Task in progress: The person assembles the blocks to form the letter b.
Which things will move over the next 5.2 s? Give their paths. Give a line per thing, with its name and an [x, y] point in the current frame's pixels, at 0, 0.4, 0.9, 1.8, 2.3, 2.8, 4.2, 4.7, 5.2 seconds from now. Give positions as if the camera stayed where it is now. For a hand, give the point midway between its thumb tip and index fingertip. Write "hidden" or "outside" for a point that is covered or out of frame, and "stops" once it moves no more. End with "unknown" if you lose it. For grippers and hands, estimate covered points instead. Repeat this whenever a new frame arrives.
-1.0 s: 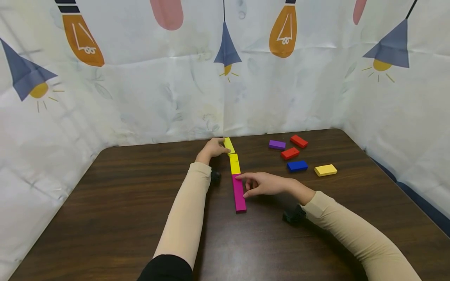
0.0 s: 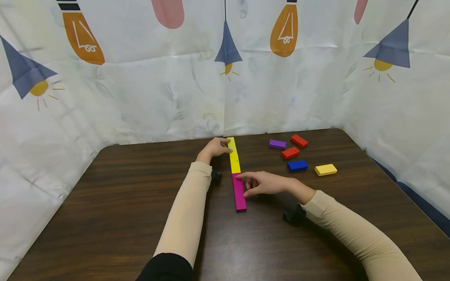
left hand: [224, 145] [224, 146] [224, 146] [223, 149] [223, 157] [224, 166] [227, 173] stops
right hand: [234, 188] [233, 188] [233, 188] [235, 182] [246, 172] [262, 160] [283, 153] stops

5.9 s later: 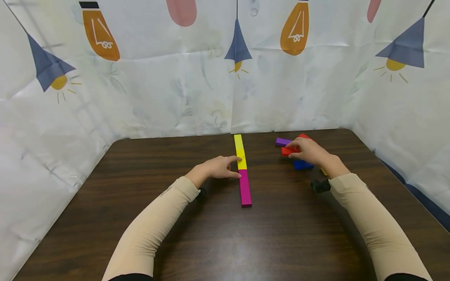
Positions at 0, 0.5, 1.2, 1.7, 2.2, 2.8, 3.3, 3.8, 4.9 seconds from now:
red block: [290, 151] [282, 155] [270, 157] [263, 160] [258, 162] stops
right hand: [282, 152] [275, 157] [262, 159] [253, 161] [248, 163] [246, 165] [246, 162] [247, 161] [251, 159]

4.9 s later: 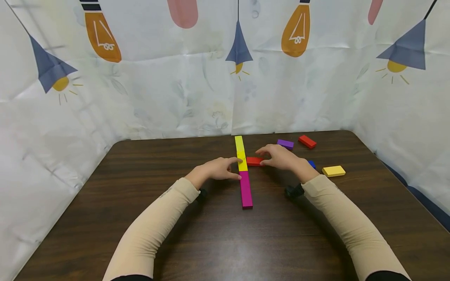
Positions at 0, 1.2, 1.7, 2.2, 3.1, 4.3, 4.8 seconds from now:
blue block: [311, 164] [311, 164] [311, 164] [303, 166] [289, 162] [275, 164] [273, 165]
right hand: [252, 160] [285, 161] [294, 165] [295, 167] [280, 162] [267, 164] [264, 165]

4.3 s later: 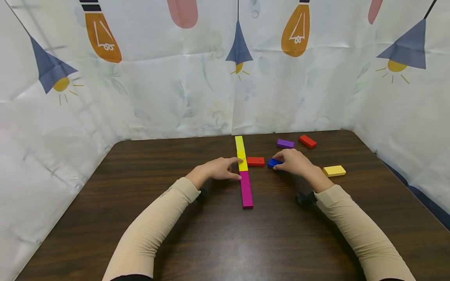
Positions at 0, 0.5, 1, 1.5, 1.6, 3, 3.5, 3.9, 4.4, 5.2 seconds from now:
right hand: [267, 164] [264, 165] [264, 165] [266, 165] [266, 165] [267, 165] [276, 160] [295, 160] [315, 169] [324, 172]

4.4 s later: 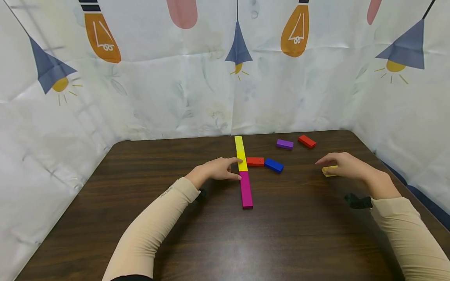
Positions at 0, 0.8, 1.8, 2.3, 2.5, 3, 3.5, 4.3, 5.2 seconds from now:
pale golden-yellow block: [331, 171] [332, 170] [327, 168] [316, 171] [313, 171] [305, 173] [298, 174] [292, 179] [292, 179]
right hand: [315, 169] [324, 172] [318, 169] [307, 171] [304, 171] [295, 172] [289, 174] [281, 177] [279, 177]

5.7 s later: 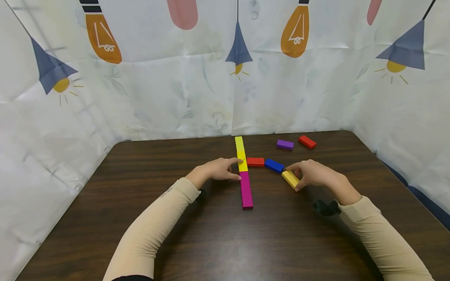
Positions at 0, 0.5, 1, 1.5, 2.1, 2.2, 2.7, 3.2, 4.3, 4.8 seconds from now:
right hand: [284, 182] [282, 182] [282, 182] [282, 183] [282, 183] [282, 183] [281, 183] [288, 167] [285, 145] [283, 144]

